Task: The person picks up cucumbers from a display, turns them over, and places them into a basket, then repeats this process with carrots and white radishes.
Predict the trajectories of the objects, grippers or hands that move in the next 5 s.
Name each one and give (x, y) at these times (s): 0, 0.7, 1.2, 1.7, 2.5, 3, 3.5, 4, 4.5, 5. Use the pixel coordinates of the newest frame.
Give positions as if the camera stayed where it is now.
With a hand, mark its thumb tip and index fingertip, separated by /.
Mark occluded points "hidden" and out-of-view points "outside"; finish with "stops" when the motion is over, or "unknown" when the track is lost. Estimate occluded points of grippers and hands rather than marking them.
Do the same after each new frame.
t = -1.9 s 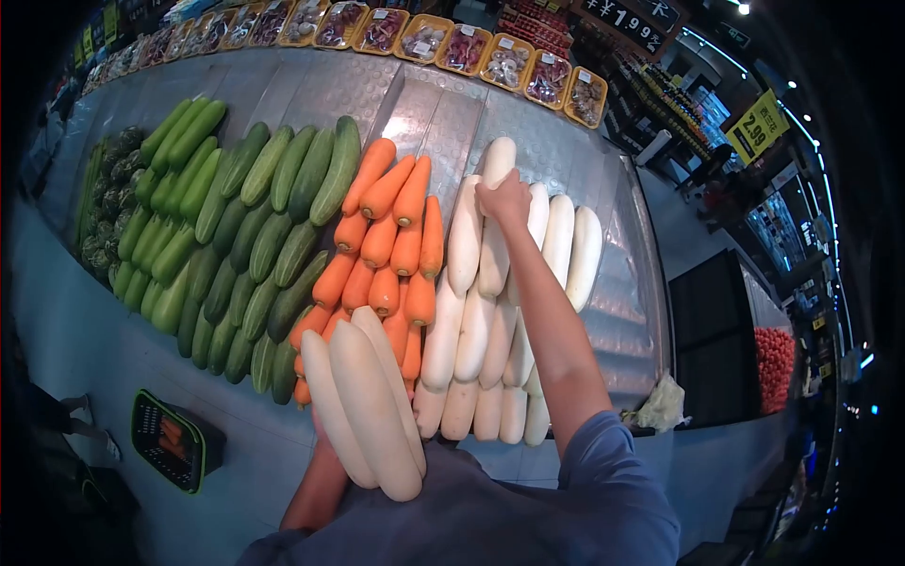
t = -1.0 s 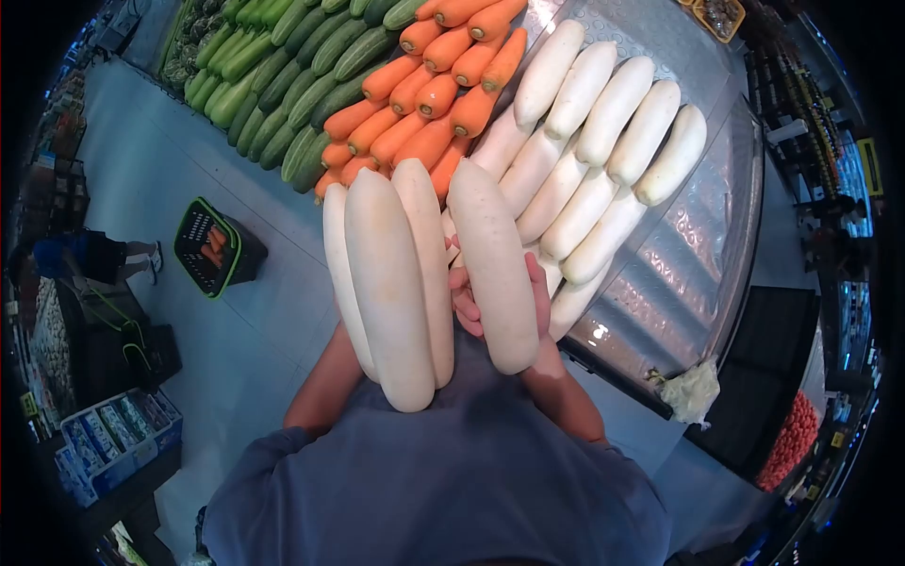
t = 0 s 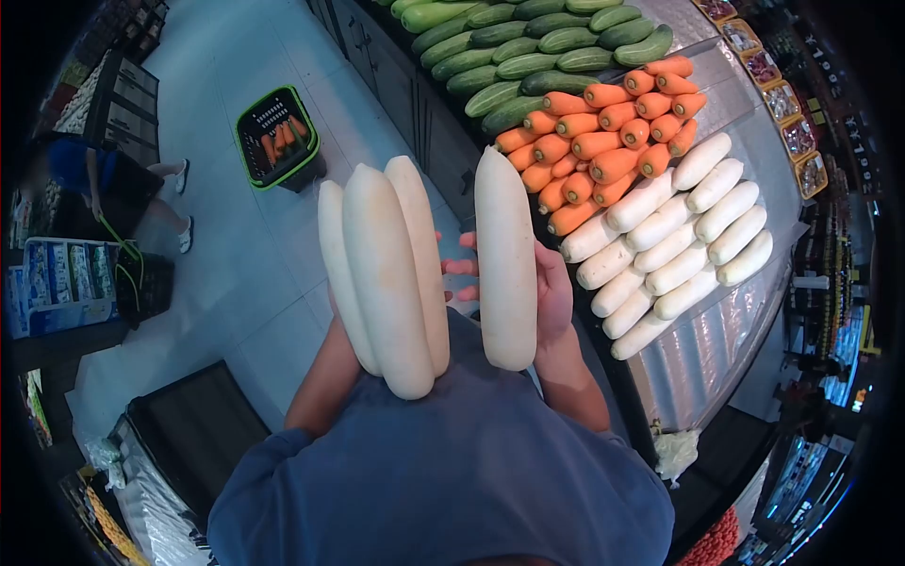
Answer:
bunch of three white radishes: (385, 275) (232, 245) (202, 158) (183, 131) (170, 134) (222, 96) (264, 121) (274, 126) (269, 125) (267, 122)
single white radish: (506, 259) (266, 174) (234, 105) (194, 88) (182, 108) (234, 75) (272, 106) (286, 109) (284, 109) (279, 105)
left hand: (333, 240)/(411, 215) (198, 233)/(234, 201) (174, 150)/(200, 122) (166, 145)/(182, 123) (151, 147)/(171, 131) (201, 112)/(220, 105) (250, 123)/(263, 119) (262, 127)/(269, 130) (264, 129)/(257, 129) (266, 134)/(262, 131)
right hand: (539, 234)/(475, 227) (262, 156)/(275, 142) (218, 106)/(233, 101) (186, 102)/(203, 82) (177, 115)/(193, 113) (230, 81)/(241, 86) (276, 110)/(281, 114) (288, 113)/(295, 115) (287, 118)/(298, 110) (286, 122)/(286, 119)

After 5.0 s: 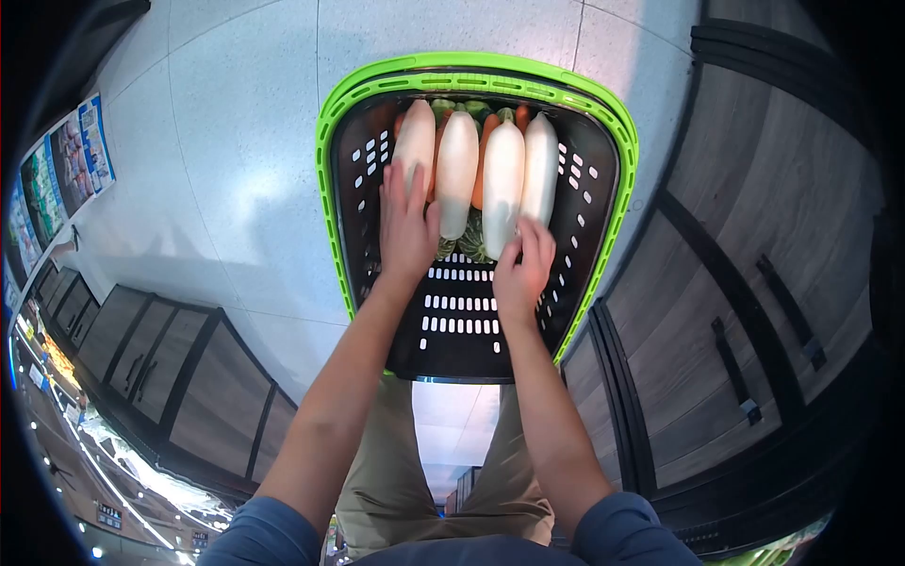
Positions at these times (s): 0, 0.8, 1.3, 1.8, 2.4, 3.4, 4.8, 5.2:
left hand: (433, 206)/(422, 173) (444, 221)/(455, 222) (475, 237)/(476, 232) (469, 230)/(460, 219) (440, 240)/(443, 236) (440, 277)/(421, 240) (461, 508)/(477, 497) (416, 523)/(422, 514)
right hand: (515, 241)/(521, 218) (515, 234)/(502, 223) (470, 254)/(462, 251) (470, 258)/(468, 243) (451, 233)/(469, 204) (478, 272)/(479, 259) (518, 513)/(508, 508) (493, 517)/(489, 510)

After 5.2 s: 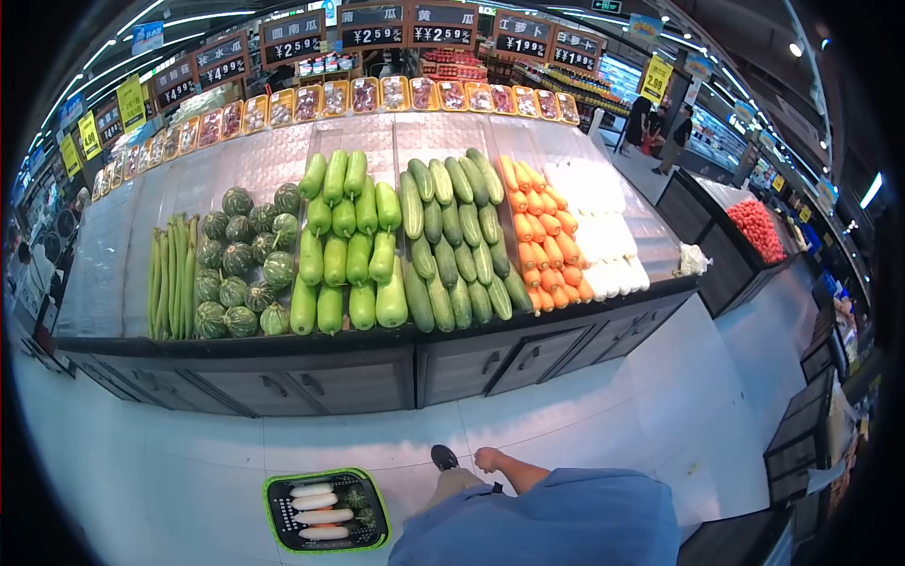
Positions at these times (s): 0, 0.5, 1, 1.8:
left hand: (365, 538)/(365, 535) (369, 484)/(366, 480) (402, 563)/(393, 560) (375, 548)/(364, 540)
right hand: (476, 464)/(478, 466) (470, 440)/(467, 437) (463, 434)/(460, 432) (458, 470)/(453, 464)

